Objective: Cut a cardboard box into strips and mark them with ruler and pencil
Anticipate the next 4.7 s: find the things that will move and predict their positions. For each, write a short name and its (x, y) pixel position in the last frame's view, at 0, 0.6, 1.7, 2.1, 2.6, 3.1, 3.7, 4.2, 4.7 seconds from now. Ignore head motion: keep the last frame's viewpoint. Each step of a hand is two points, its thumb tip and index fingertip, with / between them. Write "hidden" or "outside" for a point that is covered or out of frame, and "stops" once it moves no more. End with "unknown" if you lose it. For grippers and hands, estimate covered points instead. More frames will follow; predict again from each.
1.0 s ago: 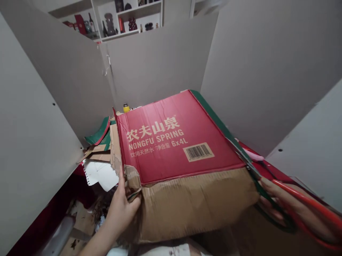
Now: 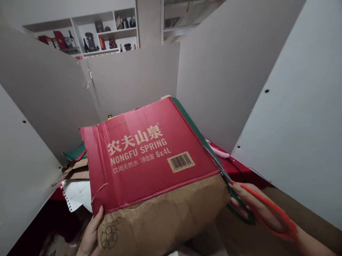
red and green flattened cardboard box: (152, 171) (148, 174) (137, 162) (133, 171) (127, 170) (130, 172) (135, 176) (141, 172) (132, 170)
scissors with red and green handles: hidden (227, 189) (216, 191) (218, 192) (217, 197) (216, 193) (217, 194) (220, 195) (217, 190)
left hand: (107, 209)/(113, 202) (82, 177)/(55, 164) (158, 111)/(148, 112) (159, 113)/(151, 116) (155, 114)/(147, 119) (160, 115)/(153, 119) (161, 116)/(156, 121) (162, 119)/(159, 122) (161, 119)/(157, 121)

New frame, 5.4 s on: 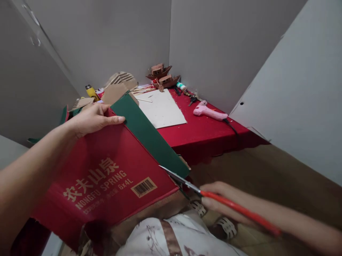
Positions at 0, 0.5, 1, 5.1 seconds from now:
red and green flattened cardboard box: (110, 174) (108, 172) (111, 172) (137, 172)
scissors with red and green handles: (206, 193) (190, 191) (192, 203) (218, 191)
left hand: (127, 121)/(126, 120) (126, 120)/(124, 122) (126, 121)/(124, 126) (174, 171)/(178, 169)
right hand: (202, 201)/(215, 208) (181, 196)/(195, 201) (189, 211)/(197, 216) (216, 198)/(210, 189)

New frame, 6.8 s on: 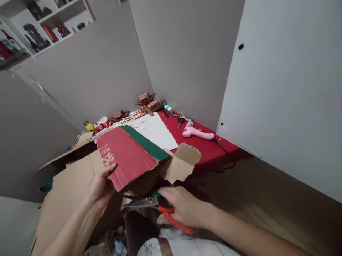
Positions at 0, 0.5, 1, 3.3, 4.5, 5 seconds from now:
red and green flattened cardboard box: (102, 178) (111, 178) (113, 178) (107, 181) (111, 182) (100, 191)
scissors with red and green handles: (159, 205) (210, 204) (166, 163) (210, 192) (196, 196) (186, 198)
left hand: (118, 166)/(119, 162) (121, 165)/(123, 161) (122, 161)/(122, 156) (115, 154)/(114, 154) (162, 172)/(166, 176) (154, 179)/(168, 196)
right hand: (159, 228)/(166, 206) (211, 207)/(194, 218) (158, 173)/(161, 154) (192, 194)/(191, 186) (187, 194)/(193, 211) unknown

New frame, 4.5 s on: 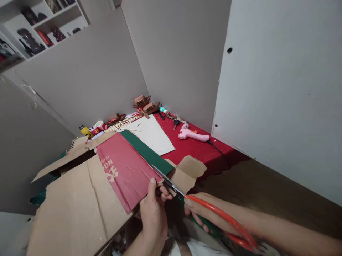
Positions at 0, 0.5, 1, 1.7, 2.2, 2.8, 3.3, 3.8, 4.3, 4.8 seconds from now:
red and green flattened cardboard box: (104, 191) (95, 199) (88, 207) (89, 203) (95, 207) (96, 190) (98, 192) (88, 197) (83, 202) (85, 203)
scissors with red and green handles: (192, 203) (187, 202) (181, 201) (183, 207) (183, 200) (182, 201) (204, 205) (174, 162) (160, 142) (160, 142)
left hand: (157, 177)/(163, 181) (149, 185)/(165, 202) (147, 188)/(160, 203) (144, 186)/(158, 197) (113, 207)/(116, 204) (127, 186)/(127, 180) (129, 189)/(129, 196) (121, 184)/(123, 183) (111, 187)/(114, 187) (121, 197)/(129, 198)

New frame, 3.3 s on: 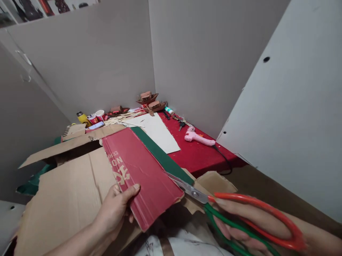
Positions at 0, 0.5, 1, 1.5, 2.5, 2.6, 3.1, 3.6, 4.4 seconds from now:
red and green flattened cardboard box: (104, 185) (92, 189) (85, 194) (85, 195) (97, 182) (97, 178) (97, 176) (102, 173) (102, 174)
scissors with red and green handles: (216, 206) (182, 164) (164, 142) stops
left hand: (140, 184)/(137, 192) (131, 178)/(130, 177) (119, 180)/(123, 181) (134, 192)/(139, 193) (125, 173)/(126, 169) (125, 180)/(126, 176) (143, 187)/(151, 177) (142, 186)/(148, 172) (148, 169)/(149, 159)

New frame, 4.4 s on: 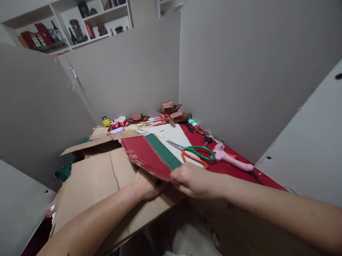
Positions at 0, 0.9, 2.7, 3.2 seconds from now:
red and green flattened cardboard box: (123, 178) (121, 185) (127, 189) (125, 185)
left hand: (170, 182)/(170, 171) (172, 192)/(169, 172) (117, 142)/(119, 135) unknown
right hand: (178, 182)/(183, 187) (178, 164)/(182, 170) (125, 151)/(130, 148) (122, 148)/(122, 143)

